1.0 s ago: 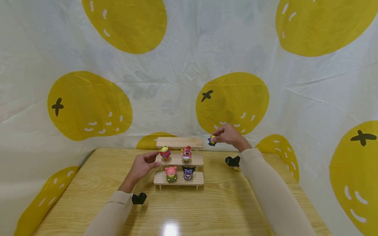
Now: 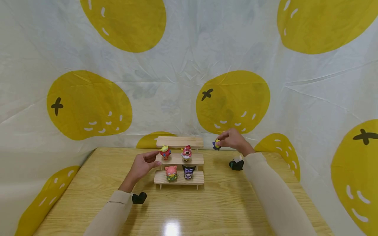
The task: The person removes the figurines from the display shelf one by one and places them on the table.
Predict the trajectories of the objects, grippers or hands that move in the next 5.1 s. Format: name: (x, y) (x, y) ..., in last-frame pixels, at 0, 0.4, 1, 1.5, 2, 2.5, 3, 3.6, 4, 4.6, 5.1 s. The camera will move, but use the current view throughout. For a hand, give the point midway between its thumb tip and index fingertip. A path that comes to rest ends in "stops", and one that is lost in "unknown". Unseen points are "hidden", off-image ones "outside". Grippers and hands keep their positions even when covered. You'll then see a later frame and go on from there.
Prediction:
small yellow and blue figurine: (217, 144) (217, 147) (218, 148) (218, 151) (218, 153) (218, 154) (218, 156) (217, 157) (216, 159) stops
right hand: (220, 142) (221, 144) (220, 147) (221, 148) (221, 151) (221, 152) (221, 154) (220, 156) (220, 157) stops

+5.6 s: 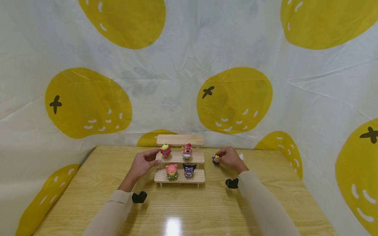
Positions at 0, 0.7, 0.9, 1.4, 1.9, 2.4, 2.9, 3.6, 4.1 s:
right hand: (219, 158) (219, 158) (220, 156) (222, 152) (217, 151) (208, 153) (204, 153) (192, 152) (187, 154)

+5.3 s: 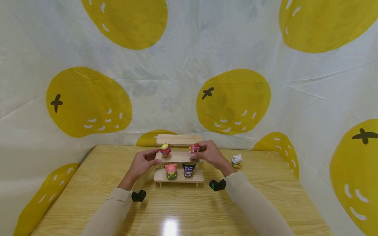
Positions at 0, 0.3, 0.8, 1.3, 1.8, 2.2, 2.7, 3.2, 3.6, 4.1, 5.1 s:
pink and white bear figurine: (194, 151) (196, 151) (199, 152) (203, 152) (206, 152) (209, 153) (213, 154) (215, 155) (217, 155) (220, 156) (224, 157)
right hand: (194, 154) (197, 153) (200, 154) (203, 155) (206, 154) (209, 155) (213, 156) (215, 157) (218, 158) (220, 158) (225, 158)

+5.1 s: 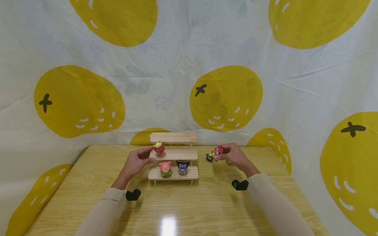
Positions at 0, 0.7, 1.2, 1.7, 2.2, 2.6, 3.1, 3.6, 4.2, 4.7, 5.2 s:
pink and white bear figurine: (218, 153) (221, 154) (223, 155) (225, 155) (227, 156) (229, 157) (229, 157) (230, 158) (231, 159) (232, 159) (233, 161)
right hand: (218, 155) (222, 156) (224, 157) (226, 158) (228, 158) (229, 159) (230, 159) (231, 159) (232, 160) (233, 162) (234, 165)

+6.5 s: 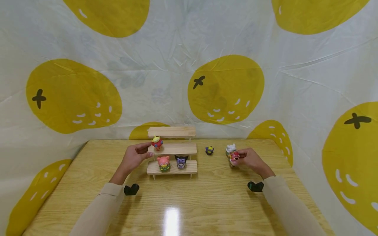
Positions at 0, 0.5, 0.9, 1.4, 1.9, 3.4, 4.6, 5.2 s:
right hand: (237, 162) (237, 162) (237, 162) (237, 161) (236, 160) (247, 151) (218, 146) (203, 145)

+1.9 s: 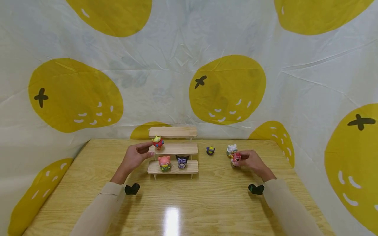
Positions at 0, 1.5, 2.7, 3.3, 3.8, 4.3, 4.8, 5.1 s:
right hand: (237, 161) (248, 152) (219, 146) (205, 146) (194, 144) (187, 143) (179, 142) (175, 141)

